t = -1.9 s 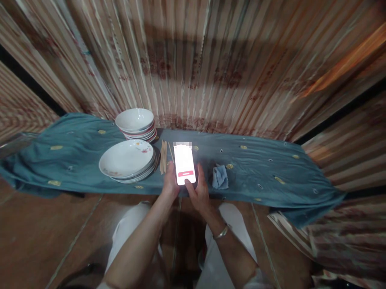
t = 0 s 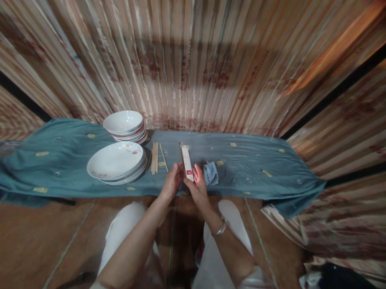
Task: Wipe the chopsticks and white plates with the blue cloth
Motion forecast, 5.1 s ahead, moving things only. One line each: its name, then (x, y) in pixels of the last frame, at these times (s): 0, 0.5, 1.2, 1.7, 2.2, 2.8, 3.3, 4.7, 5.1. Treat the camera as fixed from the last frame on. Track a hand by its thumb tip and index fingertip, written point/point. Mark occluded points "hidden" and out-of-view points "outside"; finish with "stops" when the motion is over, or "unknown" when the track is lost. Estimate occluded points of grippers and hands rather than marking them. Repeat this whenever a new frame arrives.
black smartphone: (187, 162) (231, 163) (279, 170) (286, 168) (289, 168) stops
pair of wooden chopsticks: (157, 157) (157, 157) (157, 157) (157, 157) (157, 157) (157, 157) (156, 154) (175, 155) (184, 156)
left hand: (177, 162)/(187, 162) (180, 164)/(189, 164) (182, 163)/(191, 165) (184, 160)/(191, 163) (183, 158)/(190, 162) (177, 166)/(177, 164) (168, 168)/(166, 162) (168, 165)/(171, 163) (172, 164)/(172, 162)
right hand: (185, 178)/(195, 163) (233, 176)/(236, 169) (272, 176)/(290, 172) (279, 175)/(295, 171) (281, 174)/(295, 169) (219, 163)/(222, 153) (200, 165)/(201, 156) (210, 157)/(210, 150) (204, 156)/(200, 154)

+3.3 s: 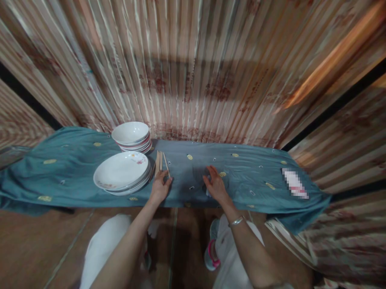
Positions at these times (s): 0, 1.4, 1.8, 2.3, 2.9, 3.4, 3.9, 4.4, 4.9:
pair of wooden chopsticks: (161, 165) (179, 165) (188, 166) (195, 167) (193, 165) (199, 167) (204, 168) stops
small blue cloth: (208, 188) (208, 188) (208, 188) (208, 188) (208, 188) (212, 184) (211, 181) (209, 186) (207, 185)
left hand: (172, 178)/(170, 173) (172, 175)/(175, 173) (176, 175)/(177, 172) (186, 185)/(187, 181) (189, 181)/(189, 181) (194, 182)/(195, 182) (202, 180)/(204, 181) stops
right hand: (204, 176)/(205, 167) (214, 169)/(214, 161) (208, 168)/(204, 165) (194, 167)/(190, 168) (207, 164)/(202, 164) (212, 174)/(213, 174) (214, 173)/(211, 173) (213, 180)/(214, 175) (214, 178)/(212, 170)

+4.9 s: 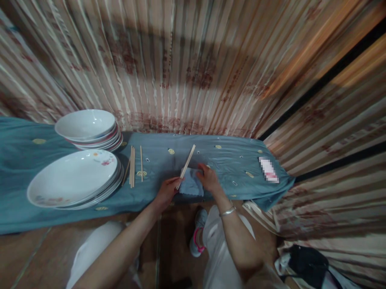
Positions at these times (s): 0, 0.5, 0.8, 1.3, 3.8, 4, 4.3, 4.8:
pair of wooden chopsticks: (187, 165) (175, 156) (169, 152) (173, 157) (179, 169) (179, 162) (181, 166) (180, 168)
small blue cloth: (191, 183) (178, 174) (172, 169) (171, 164) hidden (174, 163) (177, 161) (182, 157)
left hand: (185, 179)/(186, 179) (175, 172)/(176, 172) (169, 169)/(169, 169) (171, 174)/(173, 176) (176, 179)/(175, 183) (173, 176)/(172, 182) (176, 180)/(175, 183) (175, 179)/(175, 184)
right hand: (197, 173)/(195, 165) (189, 166)/(187, 165) (179, 167)/(179, 165) (176, 162)/(175, 169) unknown

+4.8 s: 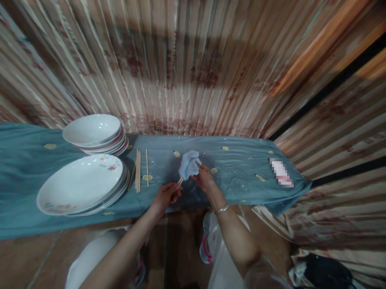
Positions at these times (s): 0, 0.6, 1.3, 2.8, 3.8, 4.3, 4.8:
pair of wooden chopsticks: (186, 172) (187, 166) (183, 164) (188, 174) (189, 171) (190, 169) (193, 172)
small blue cloth: (189, 165) (183, 171) (186, 175) (199, 164) (194, 167) (195, 166) (204, 161)
right hand: (191, 164)/(192, 166) (194, 159)/(184, 165) (187, 171)/(186, 170) (200, 158)/(200, 158) (194, 162)/(194, 162) (192, 161)/(193, 162) (204, 156)/(205, 157)

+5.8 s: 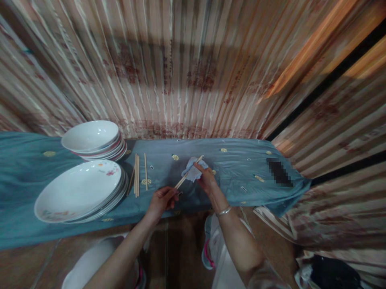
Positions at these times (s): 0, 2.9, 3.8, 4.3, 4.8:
pair of wooden chopsticks: (188, 173) (183, 172) (185, 168) (188, 172) (182, 168)
small blue cloth: (194, 169) hidden (187, 173) (192, 169) (181, 183)

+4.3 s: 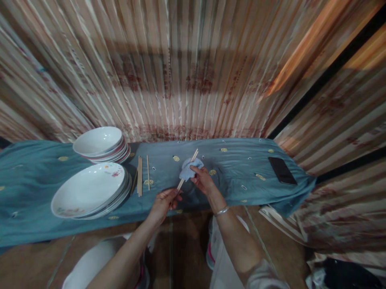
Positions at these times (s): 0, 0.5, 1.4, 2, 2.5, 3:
pair of wooden chopsticks: (187, 171) (180, 168) (187, 174) (177, 166) (189, 167) (192, 165)
small blue cloth: (191, 169) (180, 182) (197, 165) (176, 175) (194, 164) (195, 167)
left hand: (180, 190)/(182, 193) (176, 191)/(176, 198) (178, 191)/(175, 191) (169, 185)/(168, 189) (180, 182)/(180, 186) (183, 180)/(184, 186)
right hand: (190, 165)/(194, 168) (178, 180)/(179, 180) (197, 162)/(199, 164) (174, 174)/(175, 173) (193, 161)/(195, 163) (193, 164)/(196, 166)

